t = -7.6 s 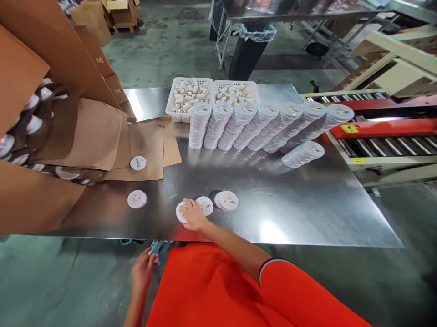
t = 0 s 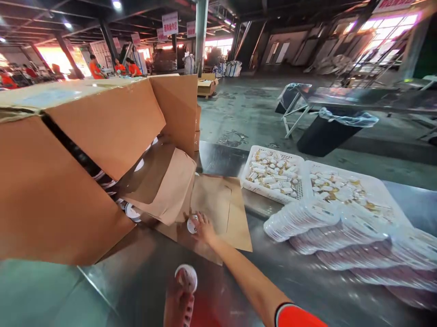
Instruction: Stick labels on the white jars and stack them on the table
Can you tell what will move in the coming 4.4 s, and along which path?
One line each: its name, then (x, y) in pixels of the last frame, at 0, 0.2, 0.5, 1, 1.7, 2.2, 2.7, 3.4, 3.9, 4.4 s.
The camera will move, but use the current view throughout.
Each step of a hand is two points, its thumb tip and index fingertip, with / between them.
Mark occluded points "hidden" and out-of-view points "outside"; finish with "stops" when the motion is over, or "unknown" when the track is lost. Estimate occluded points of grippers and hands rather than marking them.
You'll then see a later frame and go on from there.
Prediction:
round white jar: hidden (190, 271) (197, 287) (220, 324) outside outside outside outside outside outside
round white jar: (193, 224) (196, 228) (220, 285) (234, 314) outside outside outside outside outside outside
strip of sticker labels: hidden (193, 308) outside outside outside outside outside hidden hidden hidden
right hand: (195, 236)/(190, 217) (198, 244)/(191, 226) (223, 304)/(215, 277) unknown

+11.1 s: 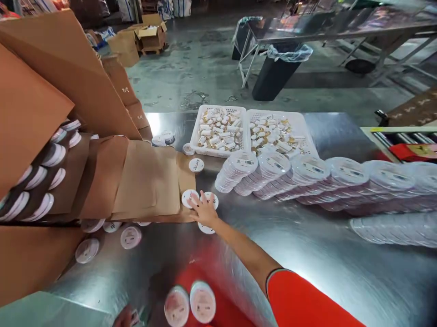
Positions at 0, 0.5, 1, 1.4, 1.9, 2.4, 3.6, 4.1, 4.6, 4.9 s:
round white jar: (207, 225) (277, 301) (284, 318) (249, 318) (235, 314) stops
round white jar: (190, 199) (234, 275) (234, 275) (234, 275) (234, 275) (234, 263) (263, 307) (264, 312) stops
round white jar: (210, 201) (250, 255) (250, 255) (250, 255) (250, 255) (250, 255) (250, 255) (250, 255) (301, 311) (286, 303)
right hand: (191, 216)/(188, 202) (252, 293)/(256, 268) (277, 309)/(267, 289) (246, 308)/(245, 290) (235, 304)/(233, 280) (239, 281)/(229, 256) (264, 326)/(254, 285) (249, 275)/(251, 245) (290, 307)/(295, 301) (278, 297)/(279, 281)

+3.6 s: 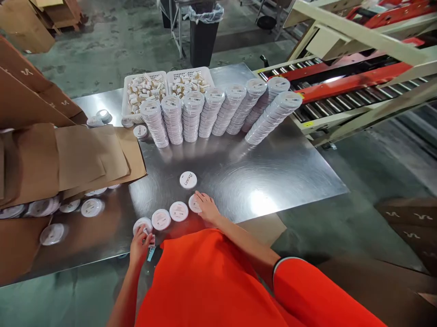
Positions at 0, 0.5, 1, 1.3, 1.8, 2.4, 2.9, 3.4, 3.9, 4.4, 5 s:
round white jar: (188, 180) (188, 180) (218, 195) (211, 196) stops
strip of sticker labels: (151, 241) (150, 240) (143, 245) (144, 243) (149, 244) (164, 234) (165, 234) (171, 231) (197, 222) (210, 222) (210, 222)
left hand: (150, 235)/(149, 243) (150, 235)/(150, 243) (141, 241)/(142, 249) (143, 236)/(142, 244) (146, 238)/(146, 247) (155, 227)/(159, 231) (162, 232)/(162, 232) (167, 227)/(168, 234) (197, 217)/(197, 222) (211, 220)/(211, 220) (212, 219)/(213, 220)
right hand: (200, 214)/(192, 196) (187, 191)/(186, 173) (211, 195)/(214, 192) (205, 194)/(208, 187) (218, 204)/(207, 189) (173, 230)/(167, 215) (163, 234)/(167, 225) (171, 222)/(174, 224) (216, 196)/(214, 199) stops

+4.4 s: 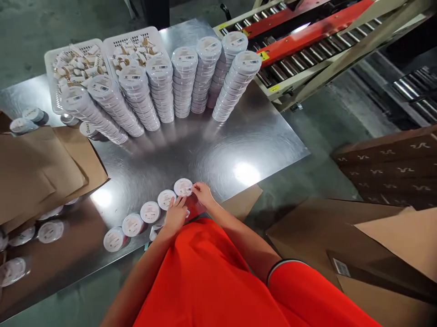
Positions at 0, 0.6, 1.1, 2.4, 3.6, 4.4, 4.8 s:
strip of sticker labels: (185, 213) (185, 213) (185, 212) (164, 225) (170, 225) (161, 227) (155, 228)
left hand: (186, 212)/(187, 210) (187, 211)/(188, 210) (185, 210)/(189, 209) (161, 216)/(159, 225) (170, 221)/(173, 223) (169, 220)/(173, 221) (151, 219)/(153, 227)
right hand: (192, 188)/(192, 191) (191, 187)/(189, 190) (189, 188)/(191, 183) (163, 214)/(165, 216) (174, 199)/(174, 201) (174, 197)/(176, 195) (153, 217)/(153, 213)

